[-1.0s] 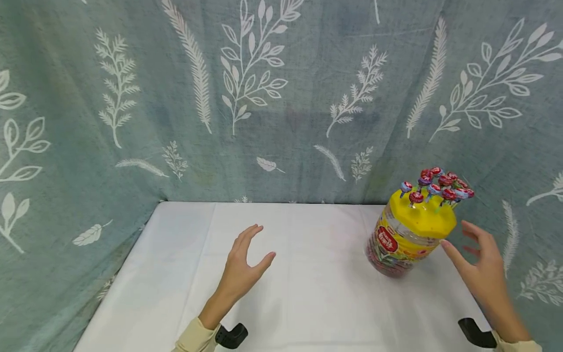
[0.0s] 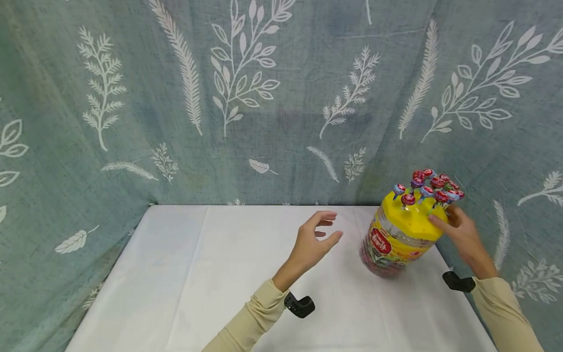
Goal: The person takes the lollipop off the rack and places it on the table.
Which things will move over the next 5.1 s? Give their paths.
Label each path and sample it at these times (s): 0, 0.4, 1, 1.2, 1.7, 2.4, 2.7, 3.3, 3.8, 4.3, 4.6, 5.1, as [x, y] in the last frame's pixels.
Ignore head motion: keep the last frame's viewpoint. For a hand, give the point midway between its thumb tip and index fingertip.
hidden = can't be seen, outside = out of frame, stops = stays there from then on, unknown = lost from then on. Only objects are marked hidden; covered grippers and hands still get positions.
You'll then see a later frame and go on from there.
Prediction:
red lollipop: [408, 199] [408, 199] [408, 199] [409, 199] [408, 196] [387, 190] [368, 187] [329, 187] [297, 186] [274, 190] [266, 194] [256, 201]
left hand: [329, 222] [365, 213] [396, 201] [398, 198] [397, 195] [376, 189] [358, 186] [319, 187] [287, 186] [267, 190] [259, 194] [248, 200]

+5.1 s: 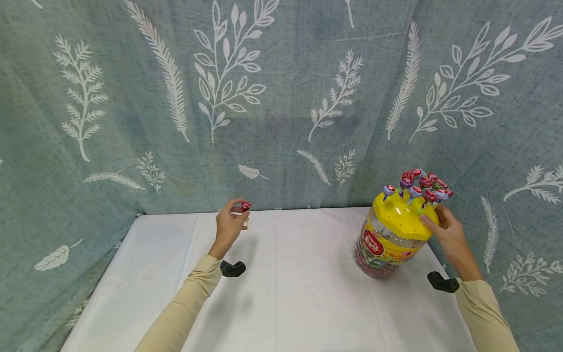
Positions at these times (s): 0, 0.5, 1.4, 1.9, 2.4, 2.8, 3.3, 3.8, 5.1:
red lollipop: [245, 206] [241, 216] [236, 233] stops
left hand: [238, 205] [233, 215] [229, 232] [225, 232] [231, 218] [249, 204] [272, 194] [297, 192] [368, 190]

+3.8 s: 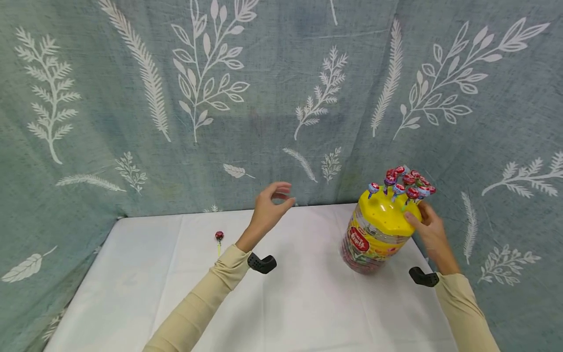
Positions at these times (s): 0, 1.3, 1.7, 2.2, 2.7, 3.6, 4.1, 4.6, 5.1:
blue lollipop: [373, 188] [373, 188] [374, 187] [374, 177] [348, 174] [303, 180] [285, 190] [269, 198] [253, 209]
left hand: [283, 192] [354, 188] [363, 189] [362, 179] [338, 176] [294, 183] [277, 192] [260, 200] [245, 210]

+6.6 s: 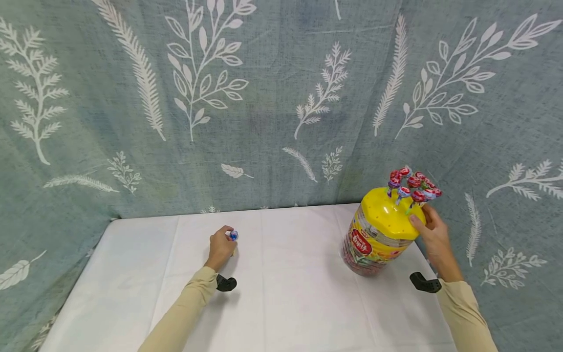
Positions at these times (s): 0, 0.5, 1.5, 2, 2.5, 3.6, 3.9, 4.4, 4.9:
left hand: [223, 235] [220, 231] [238, 205] [272, 194] [305, 189] [371, 192] [383, 194] [389, 193] [387, 186]

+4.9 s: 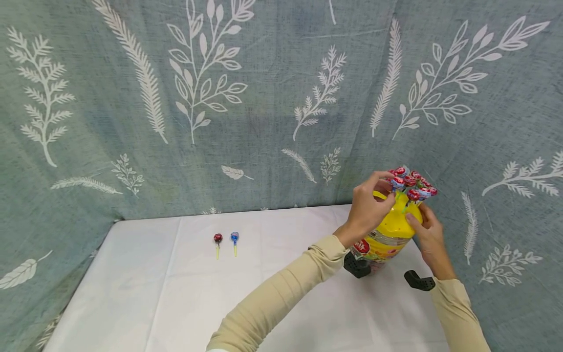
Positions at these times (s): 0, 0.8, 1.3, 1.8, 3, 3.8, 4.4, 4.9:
pale blue lollipop: [398, 182] [342, 187] [322, 194] [302, 200] [259, 217] [252, 234] stops
left hand: [382, 185] [329, 190] [311, 196] [289, 203] [249, 219] [242, 235] [243, 231] [252, 217]

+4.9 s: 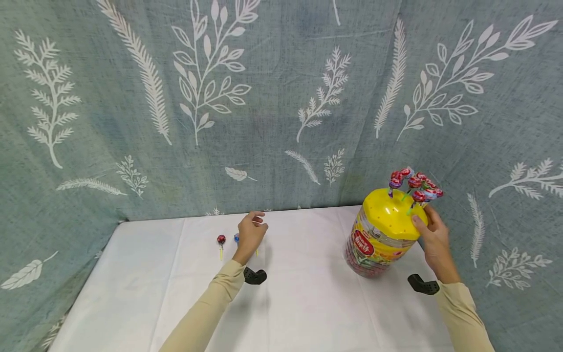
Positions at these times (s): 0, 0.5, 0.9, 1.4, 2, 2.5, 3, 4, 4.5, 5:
red lollipop: [419, 197] [419, 197] [419, 197] [419, 197] [419, 197] [419, 197] [419, 197] [415, 184] [381, 184] [360, 187]
left hand: [256, 218] [276, 204] [289, 196] [311, 190] [347, 186] [375, 192] [397, 195] [400, 186] [370, 186] [349, 188]

